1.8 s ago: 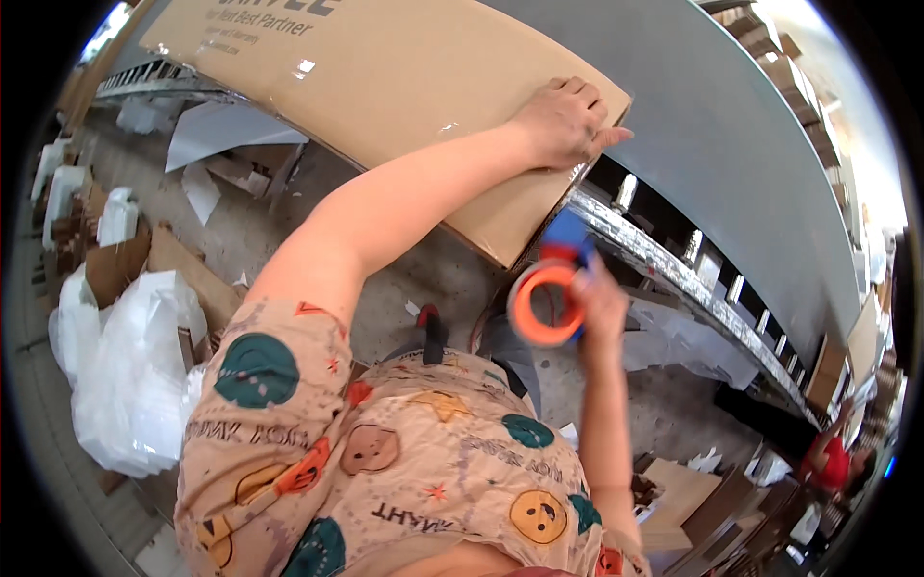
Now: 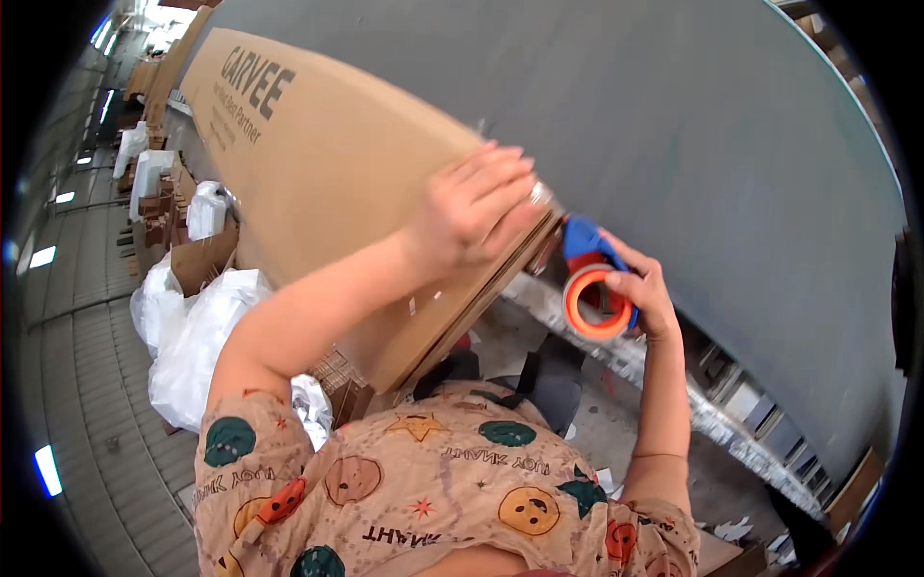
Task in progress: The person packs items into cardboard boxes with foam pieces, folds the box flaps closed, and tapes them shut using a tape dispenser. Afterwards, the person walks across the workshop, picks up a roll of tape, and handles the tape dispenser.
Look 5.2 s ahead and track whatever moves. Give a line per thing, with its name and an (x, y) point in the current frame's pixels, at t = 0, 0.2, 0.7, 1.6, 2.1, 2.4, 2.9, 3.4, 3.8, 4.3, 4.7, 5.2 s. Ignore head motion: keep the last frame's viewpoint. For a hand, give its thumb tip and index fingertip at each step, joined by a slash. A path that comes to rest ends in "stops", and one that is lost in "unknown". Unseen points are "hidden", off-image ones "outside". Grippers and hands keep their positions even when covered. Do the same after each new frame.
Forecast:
blue and orange tape dispenser: (598, 283) (515, 319) (393, 268) (276, 227) (249, 56) (252, 50) (255, 50) (255, 50) (255, 50) (222, 81) (197, 100) (197, 100)
long GARVEE cardboard box: (339, 180) (334, 188) (236, 287) (216, 151) (204, 112) (208, 90) (210, 81) (201, 93) (286, 79) (197, 117) (181, 131) (165, 153)
left hand: (527, 205)/(530, 186) (542, 190)/(529, 171) (384, 383)/(388, 380) (277, 252)/(285, 253) (228, 106)/(227, 110) (222, 84)/(216, 96) (212, 65)/(218, 68) (187, 130)/(193, 125) (179, 201)/(185, 204) (208, 127)/(213, 125) (204, 123)/(211, 123) (202, 189)/(186, 177)
right hand: (610, 280)/(595, 241) (508, 340)/(533, 302) (379, 324)/(388, 302) (236, 236)/(246, 212) (218, 67)/(227, 66) (219, 56)/(234, 53) (236, 143)/(239, 128) (240, 125)/(248, 111) outside (201, 85)/(210, 68) (201, 187)/(189, 161) (207, 206)/(194, 185)

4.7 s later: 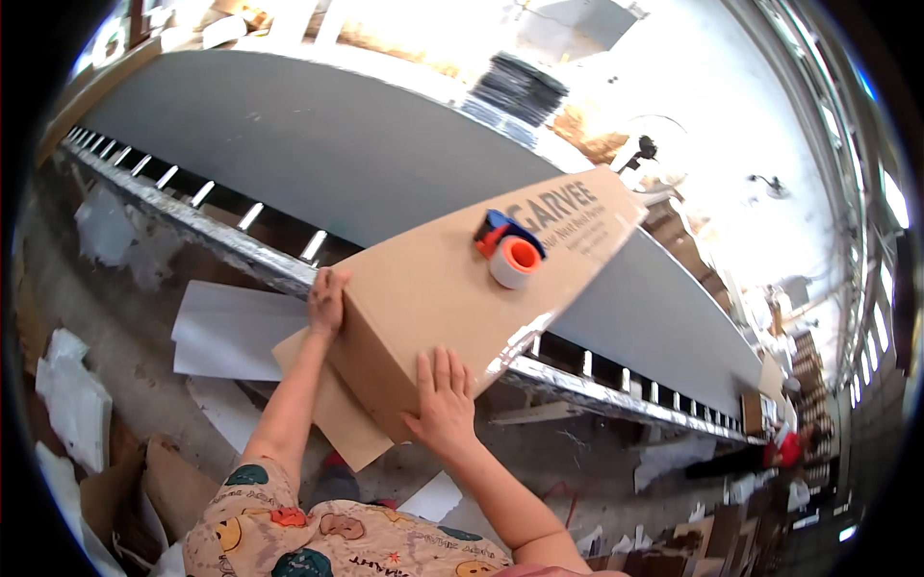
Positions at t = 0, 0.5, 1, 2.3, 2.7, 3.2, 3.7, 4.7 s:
blue and orange tape dispenser: (510, 250) (510, 250) (510, 250) (484, 279) (518, 457) (433, 349) (346, 453) (459, 511)
long GARVEE cardboard box: (469, 296) (536, 334) (504, 333) (464, 294) (445, 282) (433, 289) (427, 291) (439, 328)
left hand: (340, 277)/(336, 283) (395, 419)/(415, 390) (380, 406)/(399, 390) (369, 421)/(405, 373) (359, 410)/(406, 370) (354, 406)/(389, 365) (349, 396)/(417, 377) (340, 342)/(359, 343)
right hand: (408, 415)/(428, 359) (462, 448)/(465, 410) (421, 496)/(422, 485) (507, 279)/(511, 262) (513, 468)/(512, 459) (416, 341)/(444, 363) (343, 438)/(377, 440) (475, 520)/(473, 505)

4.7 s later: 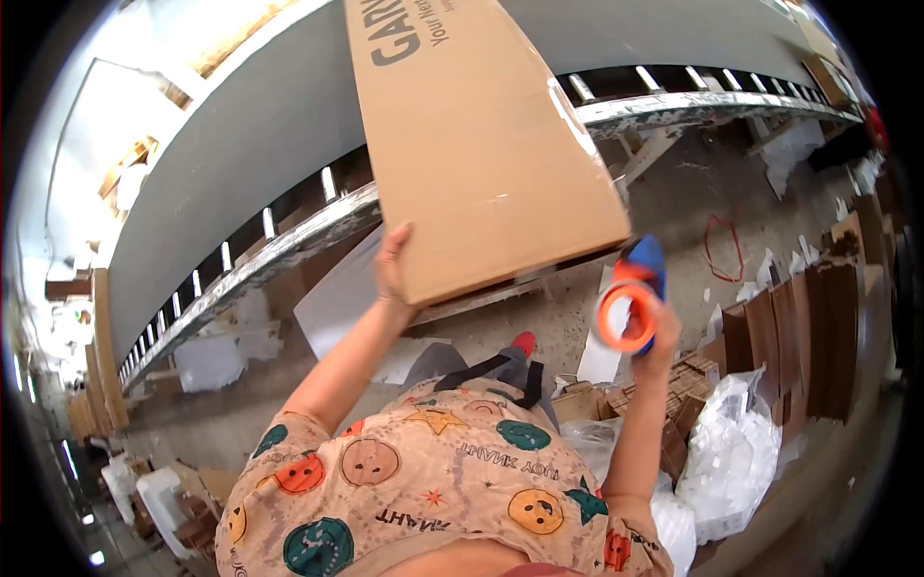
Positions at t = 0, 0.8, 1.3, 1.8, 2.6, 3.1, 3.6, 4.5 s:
blue and orange tape dispenser: (631, 300) (436, 245) (529, 369) (633, 188) (418, 357) (409, 337) (509, 364) (468, 396)
long GARVEE cardboard box: (469, 137) (465, 122) (461, 106) (507, 134) (428, 151) (439, 132) (410, 139) (366, 183)
long white foam sheet: (346, 310) (346, 310) (346, 310) (346, 310) (346, 310) (346, 310) (387, 299) (425, 288)
left hand: (407, 228)/(427, 214) (507, 342)/(540, 316) (636, 222)/(652, 195) (580, 179)/(590, 165) (571, 212)/(585, 194) (439, 312)/(475, 305) (588, 235)/(569, 203) (363, 369)/(354, 380)
right hand: (651, 301)/(640, 285) (449, 273)/(474, 262) (545, 355)/(539, 349) (647, 178)/(629, 184) (425, 363)/(459, 336) (414, 336)/(426, 316) (513, 353)/(512, 344) (465, 393)/(462, 401)

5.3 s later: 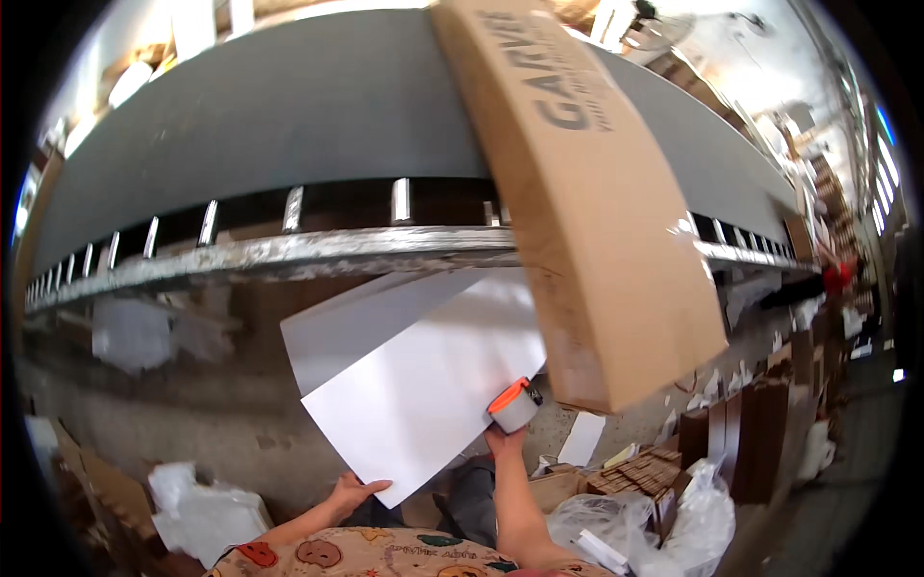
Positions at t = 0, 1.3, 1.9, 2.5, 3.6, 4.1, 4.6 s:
blue and orange tape dispenser: (514, 404) (783, 336) (806, 283) (813, 244) (805, 238) (813, 255) (809, 287)
long white foam sheet: (433, 382) (762, 305) (782, 258) (787, 221) (780, 231) stops
long GARVEE cardboard box: (817, 240) (817, 240) (817, 240) (817, 240) (817, 240) (812, 213) (793, 213)
left hand: (389, 482)/(382, 472) (730, 330)/(723, 326) (774, 287)/(764, 281) (795, 248)/(790, 242) (797, 234)/(793, 235) (798, 172)/(796, 158) (780, 165)/(777, 150)
right hand: (521, 408)/(508, 395) (786, 338)/(781, 334) (809, 287)/(804, 285) (814, 246)/(810, 246) (808, 241)/(804, 240) (814, 258)/(812, 257) (811, 287)/(808, 288)

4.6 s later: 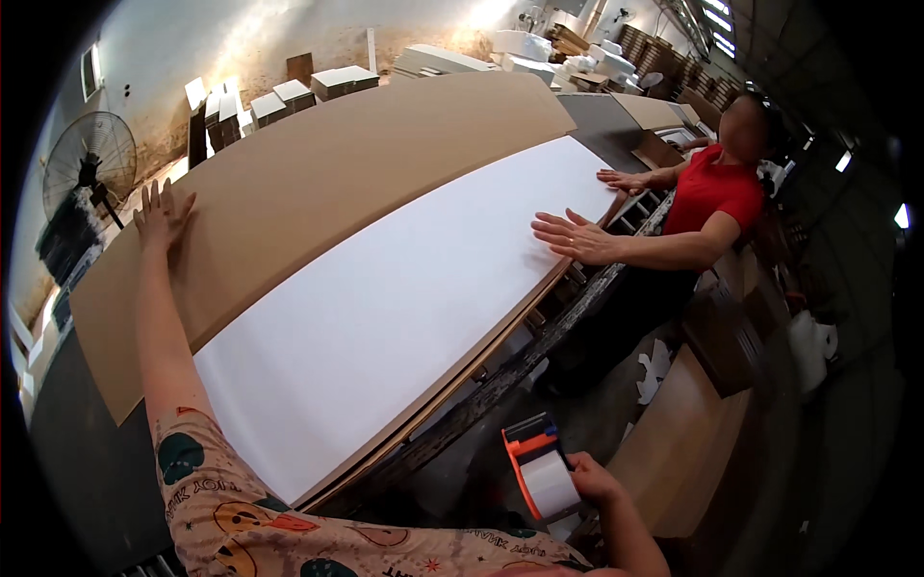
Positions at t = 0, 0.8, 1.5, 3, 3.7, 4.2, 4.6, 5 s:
blue and orange tape dispenser: (541, 469) (548, 449) (544, 420) (603, 221) hidden hidden (610, 216) (610, 216)
long white foam sheet: (404, 303) (404, 303) hidden (403, 340) (309, 375) (357, 391) (375, 344) hidden
long GARVEE cardboard box: (375, 231) (444, 294) (357, 392) (380, 307) (286, 408) (325, 352) (432, 277) (478, 268)
left hand: (196, 199)/(168, 181) (263, 424)/(237, 397) (318, 437)/(273, 424) (283, 434)/(251, 438) (211, 482)/(183, 478) (222, 477)/(217, 479) (466, 362)/(450, 345) (448, 360)/(427, 355)
right hand: (547, 469)/(539, 472) (566, 439)/(549, 433) (554, 408)/(536, 414) (600, 213)/(604, 213) (485, 275)/(468, 258) (484, 291)/(465, 281) (459, 318)/(445, 306) (548, 270)/(520, 242)

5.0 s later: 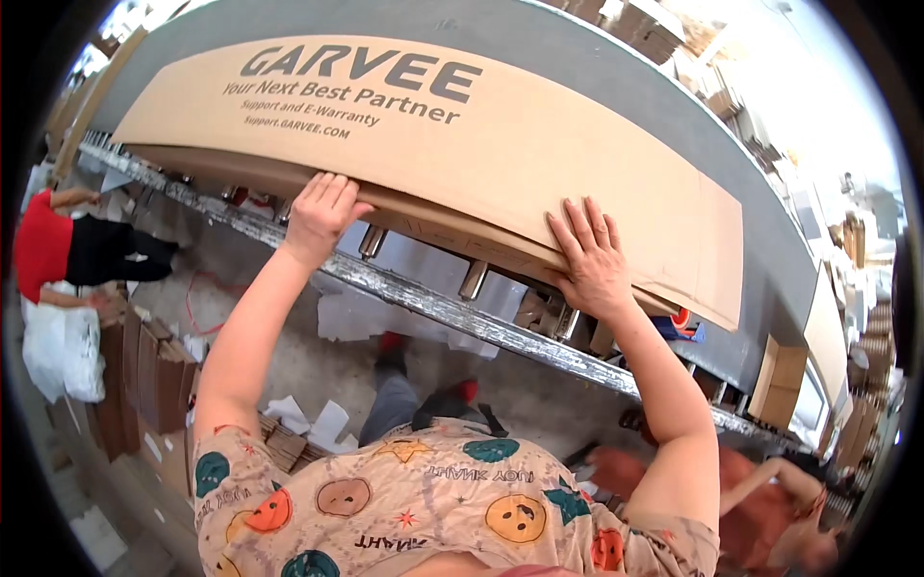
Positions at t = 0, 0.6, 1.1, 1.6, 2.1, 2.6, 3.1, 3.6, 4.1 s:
blue and orange tape dispenser: (679, 326) (679, 326) (679, 326) (679, 326) (598, 397) (583, 311) (525, 312) (420, 334) (372, 218)
long GARVEE cardboard box: (433, 151) (463, 157) (507, 168) (517, 170) (439, 164) (391, 149) (388, 143) (323, 142) (293, 134)
left hand: (368, 208)/(354, 182) (564, 280)/(568, 247) (558, 281)/(559, 260) (554, 276)/(579, 246) (556, 269)/(573, 242) (543, 264)/(564, 242) (551, 256)/(593, 221) (355, 196)/(352, 152) (353, 191)/(348, 160)
right hand: (555, 275)/(555, 214) (621, 155)/(627, 131) (609, 123)/(611, 120) (651, 334)/(626, 345) (623, 390)/(612, 369) (567, 313)/(607, 286) (527, 297)/(542, 280) (432, 329)/(448, 293) (342, 219)/(390, 193)

